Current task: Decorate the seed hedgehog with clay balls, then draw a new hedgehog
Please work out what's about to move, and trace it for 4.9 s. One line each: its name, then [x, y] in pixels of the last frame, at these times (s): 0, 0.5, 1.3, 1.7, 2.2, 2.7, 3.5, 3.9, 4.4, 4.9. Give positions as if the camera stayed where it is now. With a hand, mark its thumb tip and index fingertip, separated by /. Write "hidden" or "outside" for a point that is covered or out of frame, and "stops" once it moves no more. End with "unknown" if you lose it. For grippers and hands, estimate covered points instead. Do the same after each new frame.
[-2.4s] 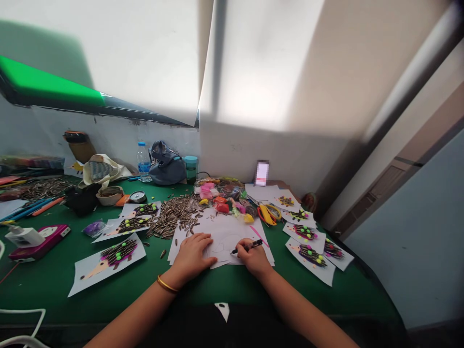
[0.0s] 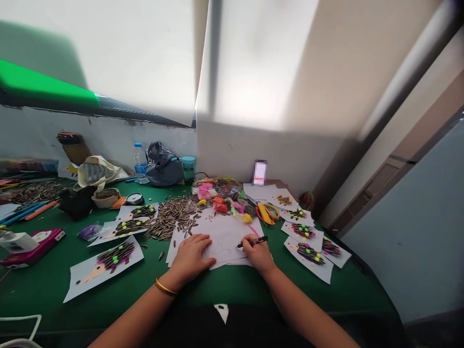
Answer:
black marker pen: [252, 242] [252, 242] [253, 242] [252, 242] [253, 241] [253, 241] [265, 238] [246, 239] [235, 241] [235, 242]
left hand: [213, 260]/[212, 242] [213, 260]/[213, 242] [213, 260]/[212, 242] [213, 260]/[212, 242] [212, 261]/[212, 242] [213, 260]/[212, 242] [207, 254]/[210, 233] stops
right hand: [245, 240]/[241, 245] [245, 240]/[241, 245] [246, 242]/[242, 246] [246, 242]/[243, 247] [247, 239]/[243, 243] [247, 241]/[243, 246] [257, 231]/[253, 228] [237, 237]/[235, 237] [228, 240]/[226, 243] [228, 241]/[226, 244]

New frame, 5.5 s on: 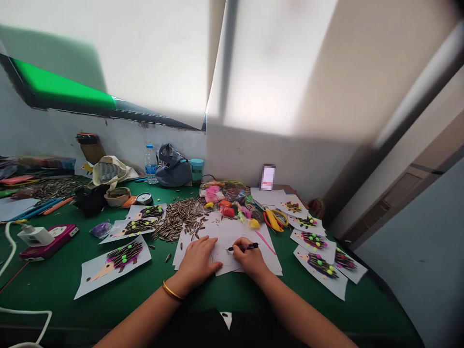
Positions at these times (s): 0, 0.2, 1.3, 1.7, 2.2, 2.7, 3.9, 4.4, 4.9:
right hand: [235, 246]/[233, 249] [235, 245]/[233, 248] [230, 253]/[227, 255] [230, 253]/[227, 254] [233, 249]/[230, 251] [231, 250]/[229, 252] [237, 241]/[234, 242] stops

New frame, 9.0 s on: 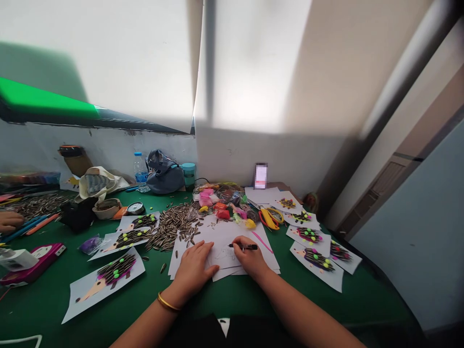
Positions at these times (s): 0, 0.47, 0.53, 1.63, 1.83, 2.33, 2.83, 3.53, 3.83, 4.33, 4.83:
right hand: [236, 244]/[232, 246] [236, 243]/[232, 244] [236, 243]/[233, 244] [239, 241]/[235, 242] [239, 241]/[235, 243] [240, 242]/[236, 244] [240, 244]/[236, 246] [239, 245]/[236, 248] [242, 247]/[238, 251] stops

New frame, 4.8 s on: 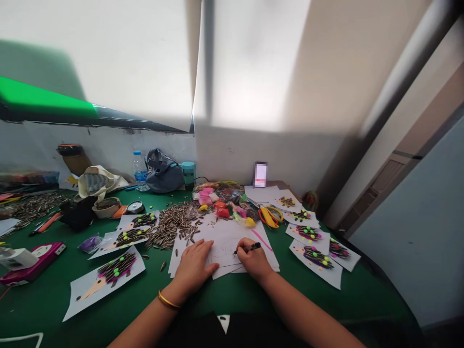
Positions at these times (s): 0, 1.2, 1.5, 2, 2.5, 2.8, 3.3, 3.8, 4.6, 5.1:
right hand: [241, 248]/[238, 251] [244, 241]/[240, 239] [244, 242]/[241, 242] [242, 247]/[239, 249] [242, 246]/[239, 248] [241, 246]/[239, 248] [241, 244]/[239, 246] [241, 243]/[238, 244] stops

